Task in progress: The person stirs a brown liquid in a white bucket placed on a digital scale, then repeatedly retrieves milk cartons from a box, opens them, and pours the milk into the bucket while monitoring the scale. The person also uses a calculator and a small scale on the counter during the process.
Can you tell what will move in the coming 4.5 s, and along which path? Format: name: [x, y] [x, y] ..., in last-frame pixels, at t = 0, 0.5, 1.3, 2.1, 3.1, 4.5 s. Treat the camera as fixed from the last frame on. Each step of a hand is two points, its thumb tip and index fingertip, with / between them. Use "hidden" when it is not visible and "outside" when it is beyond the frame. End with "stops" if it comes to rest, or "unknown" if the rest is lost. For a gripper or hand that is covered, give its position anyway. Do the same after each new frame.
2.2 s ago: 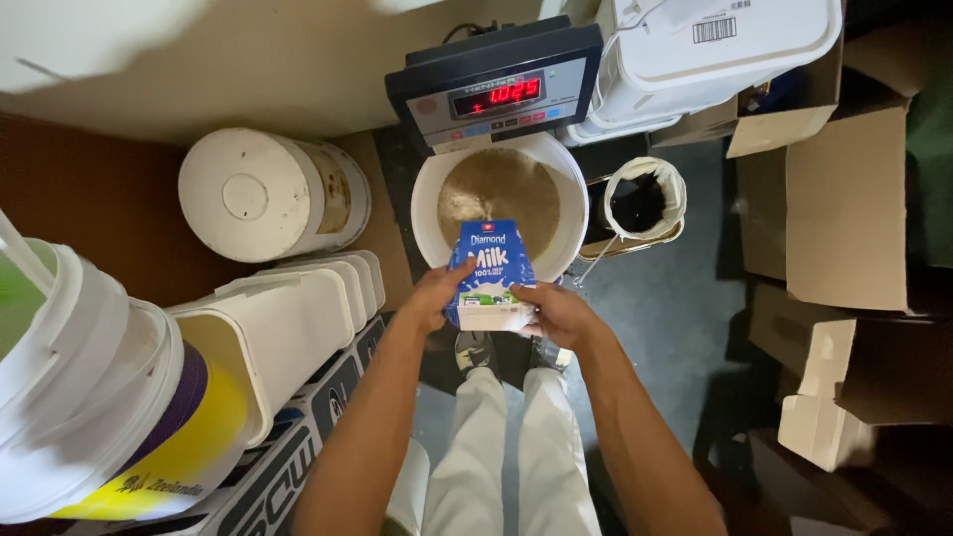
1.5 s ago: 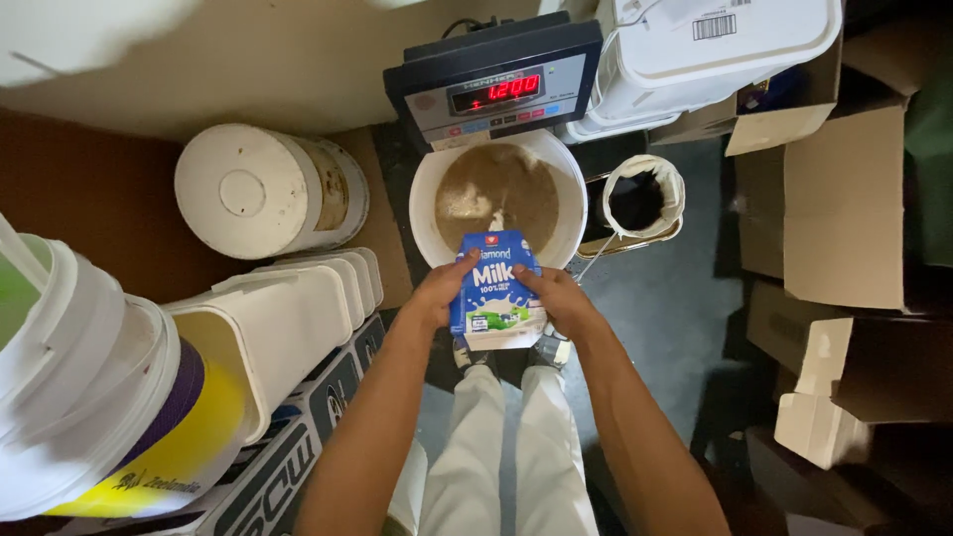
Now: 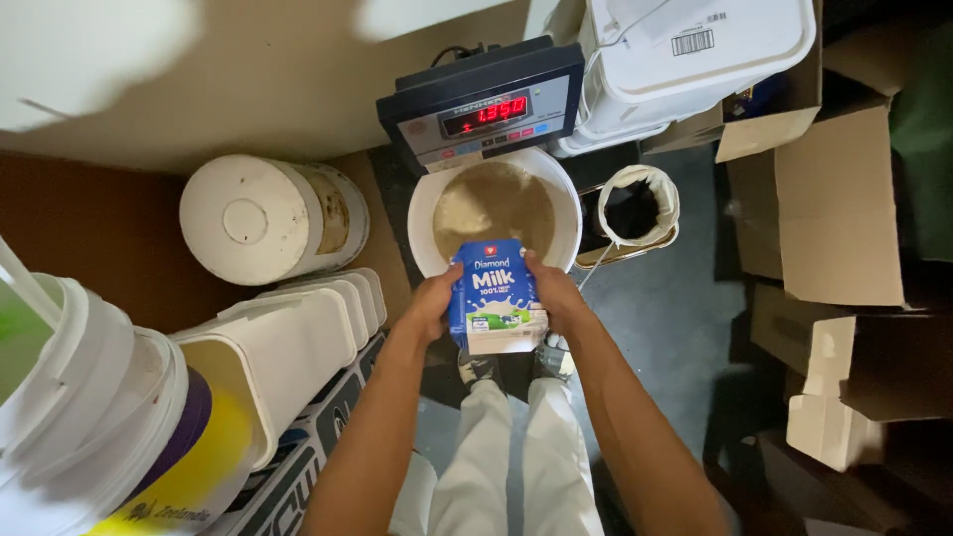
blue Diamond milk carton: [497, 295] [501, 283] [515, 280] [528, 277] [507, 289] [480, 288]
left hand: [459, 263]/[477, 275] [459, 261]/[476, 263] [477, 268]/[494, 267] [476, 240]/[462, 225] [463, 255]/[474, 262] [442, 260]/[464, 272]
right hand: [531, 252]/[512, 274] [534, 274]/[526, 294] [566, 274]/[544, 307] [544, 299]/[559, 264] [540, 335]/[527, 314] [519, 290]/[501, 295]

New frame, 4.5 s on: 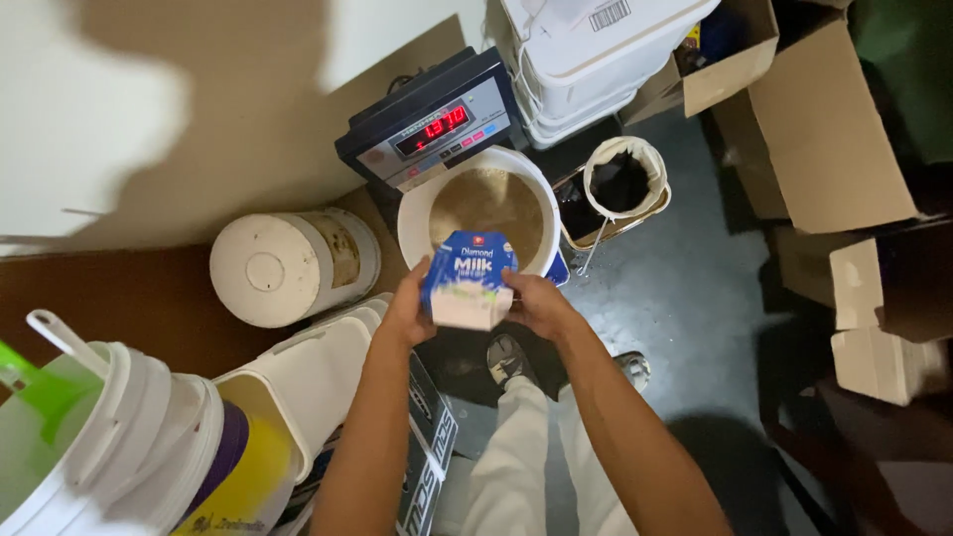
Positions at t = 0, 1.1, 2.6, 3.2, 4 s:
blue Diamond milk carton: [471, 280] outside outside outside outside
left hand: [427, 261]/[454, 269] [921, 513]/[949, 488] outside outside outside
right hand: [509, 275]/[495, 284] outside outside outside outside

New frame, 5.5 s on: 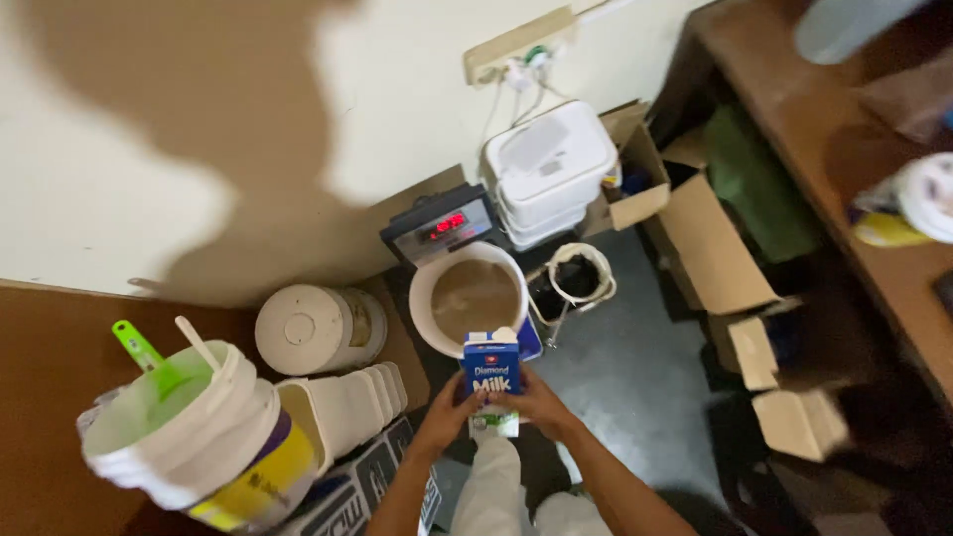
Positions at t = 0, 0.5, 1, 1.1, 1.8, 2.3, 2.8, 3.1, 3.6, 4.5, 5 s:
blue Diamond milk carton: [491, 381] [447, 296] [457, 271] [458, 270] [439, 244] [431, 284] [432, 272] [431, 255] [431, 246] [434, 248] [440, 271]
left hand: [483, 391]/[472, 367] [435, 298]/[441, 303] [450, 271]/[455, 281] [452, 270]/[458, 280] [434, 248]/[434, 253] [429, 292]/[429, 295] [420, 263]/[427, 268] [422, 252]/[425, 253] [415, 245]/[420, 245] [418, 257]/[420, 254] [413, 267]/[413, 265]
right hand: [492, 395]/[494, 366] [447, 287]/[448, 297] [457, 259]/[461, 272] [458, 258]/[461, 270] [438, 237]/[441, 242] [427, 273]/[433, 276] [444, 260]/[441, 272] [442, 250]/[443, 254] [447, 237]/[445, 240] [461, 239]/[454, 248] [459, 271]/[455, 277]

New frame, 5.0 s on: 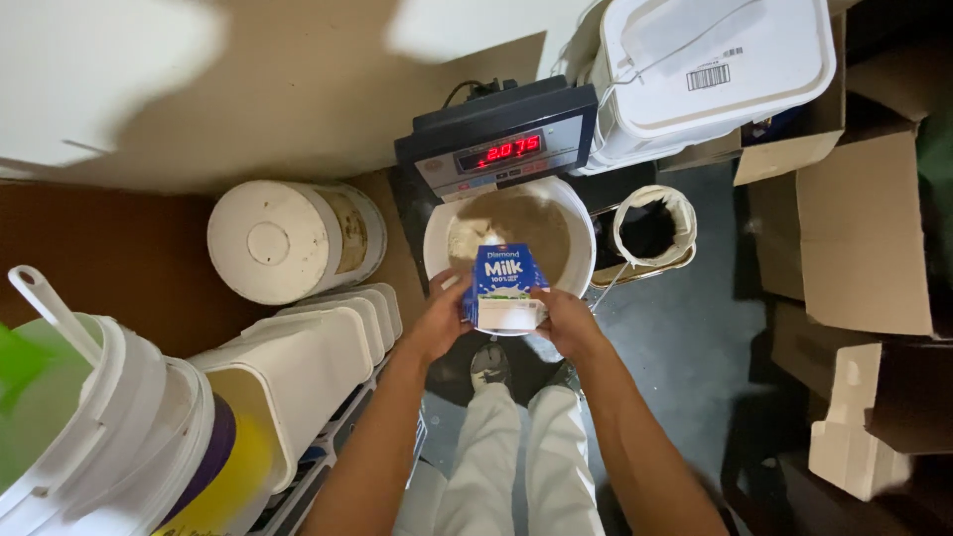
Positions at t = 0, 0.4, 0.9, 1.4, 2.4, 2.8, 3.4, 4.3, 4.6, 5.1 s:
blue Diamond milk carton: [506, 287] [502, 287] [498, 302] [506, 314] [504, 318] [525, 311] [535, 315] [534, 314] [506, 331] [766, 500]
left hand: [467, 286]/[463, 273] [472, 290]/[477, 286] [476, 284]/[486, 293] [481, 282]/[495, 291] [472, 282]/[485, 293] [484, 285]/[494, 294] [503, 305]/[511, 312] [496, 300]/[502, 299] [504, 361]/[500, 356] outside
right hand: [536, 289]/[525, 293] [530, 280]/[516, 295] [521, 295]/[512, 305] [529, 283]/[520, 298] [539, 288]/[519, 299] [562, 303]/[540, 314] [573, 320]/[546, 332] [600, 332]/[554, 341] [590, 391]/[560, 387] outside/[771, 489]

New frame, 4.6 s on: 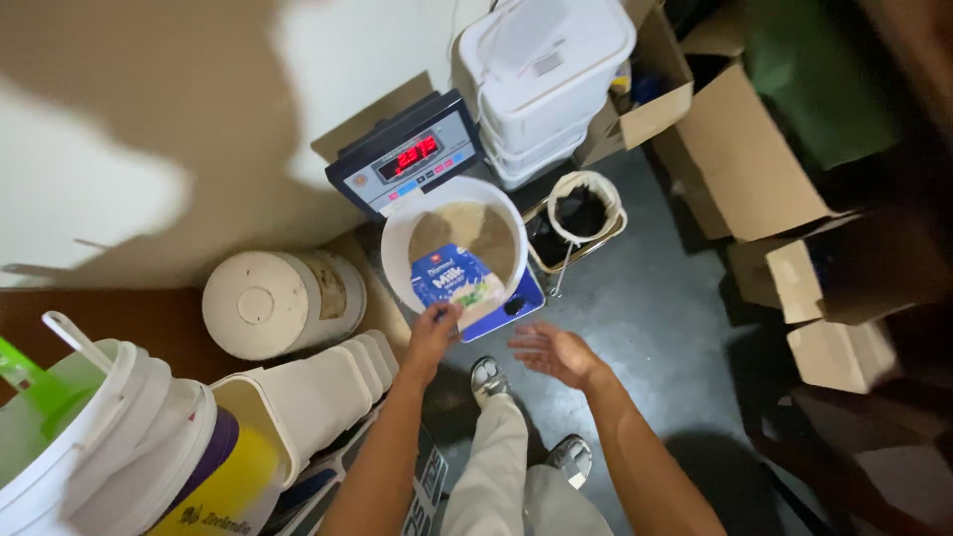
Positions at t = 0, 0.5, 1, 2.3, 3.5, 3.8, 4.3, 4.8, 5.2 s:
blue Diamond milk carton: [456, 284] [660, 349] outside outside hidden hidden hidden hidden hidden
blue Diamond milk carton: hidden hidden hidden hidden hidden hidden hidden [840, 331] [786, 316]
cardboard box of milk cartons: hidden [829, 311] [829, 311] [829, 311] [829, 311] [829, 311] [829, 311] [843, 324] [800, 324]
left hand: [457, 309]/[456, 309] [608, 400]/[608, 390] outside outside [762, 480]/[759, 481] [756, 430]/[754, 429] [790, 326]/[797, 320] [787, 324]/[787, 320] [737, 325]/[746, 324]
right hand: [537, 323]/[516, 329] [679, 386]/[681, 353] outside outside outside [835, 520]/[836, 510] [819, 377]/[817, 367] [809, 355]/[853, 368] [793, 316]/[802, 314]

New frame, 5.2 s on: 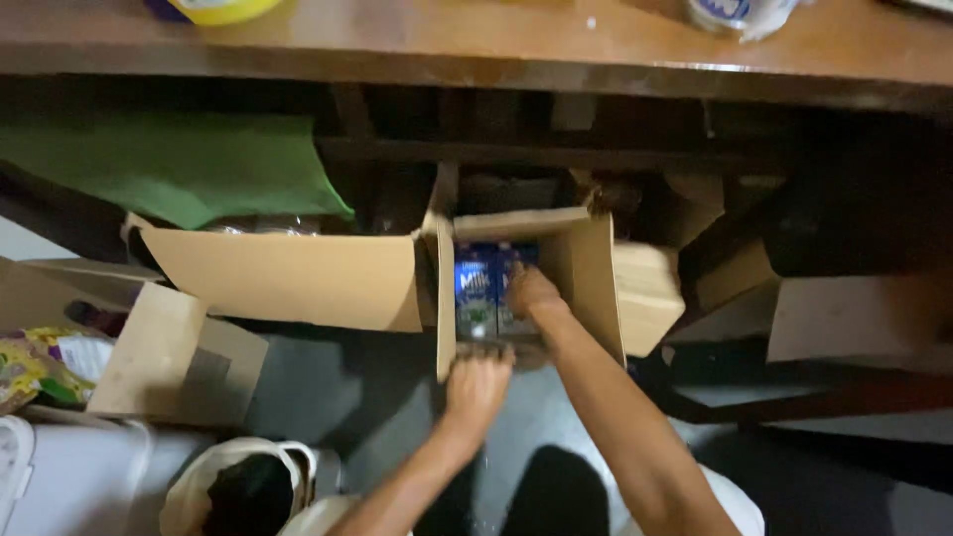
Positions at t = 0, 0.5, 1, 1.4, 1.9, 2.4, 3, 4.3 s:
blue Diamond milk carton: [518, 295] [534, 302] [518, 298] [527, 283] [511, 213] hidden hidden hidden
cardboard box of milk cartons: [524, 290] [538, 310] [518, 290] [530, 285] [494, 261] stops
left hand: [499, 366]/[503, 353] [515, 387]/[523, 375] [510, 360]/[508, 361] [523, 354]/[518, 355] [577, 332]/[512, 261] unknown
right hand: [519, 289]/[522, 278] [516, 301]/[518, 292] [516, 307]/[522, 256] [529, 322]/[526, 283] [516, 228]/[572, 181] unknown

